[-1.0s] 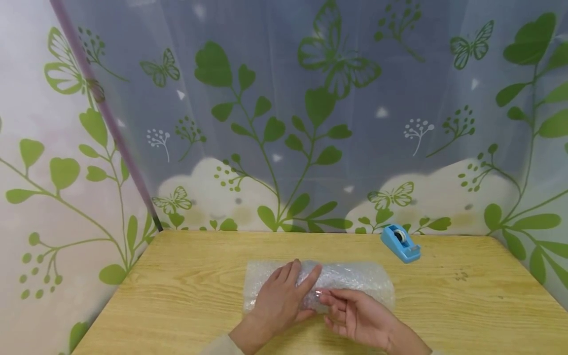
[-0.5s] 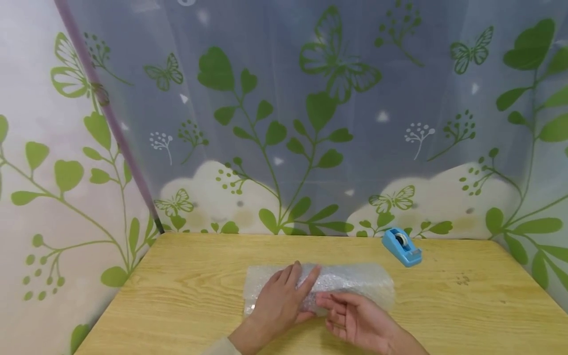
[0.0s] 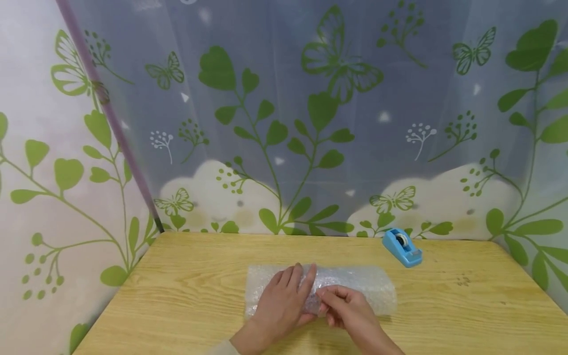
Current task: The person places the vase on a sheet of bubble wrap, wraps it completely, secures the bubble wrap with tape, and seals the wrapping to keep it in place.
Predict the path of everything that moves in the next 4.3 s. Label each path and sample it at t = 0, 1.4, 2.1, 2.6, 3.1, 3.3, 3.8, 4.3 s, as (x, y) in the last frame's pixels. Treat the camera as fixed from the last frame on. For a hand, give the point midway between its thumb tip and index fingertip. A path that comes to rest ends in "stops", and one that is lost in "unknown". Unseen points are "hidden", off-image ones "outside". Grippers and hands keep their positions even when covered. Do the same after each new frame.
right hand: (316, 285) (319, 285) (324, 301) (333, 258) (320, 260) (318, 265) (317, 270) (316, 275)

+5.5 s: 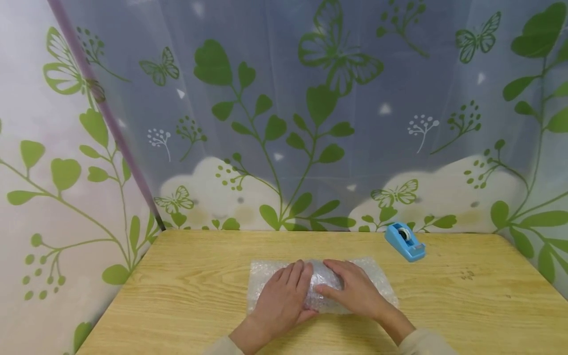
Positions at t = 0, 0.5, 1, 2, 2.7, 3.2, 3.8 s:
bubble-wrapped vase: (322, 287) (323, 287) (321, 287) (322, 287) (309, 290) stops
left hand: (312, 283) (313, 282) (312, 278) (311, 267) (302, 269) (297, 274) (297, 274)
right hand: (318, 268) (319, 272) (329, 279) (328, 302) (325, 284) (326, 276) (324, 270)

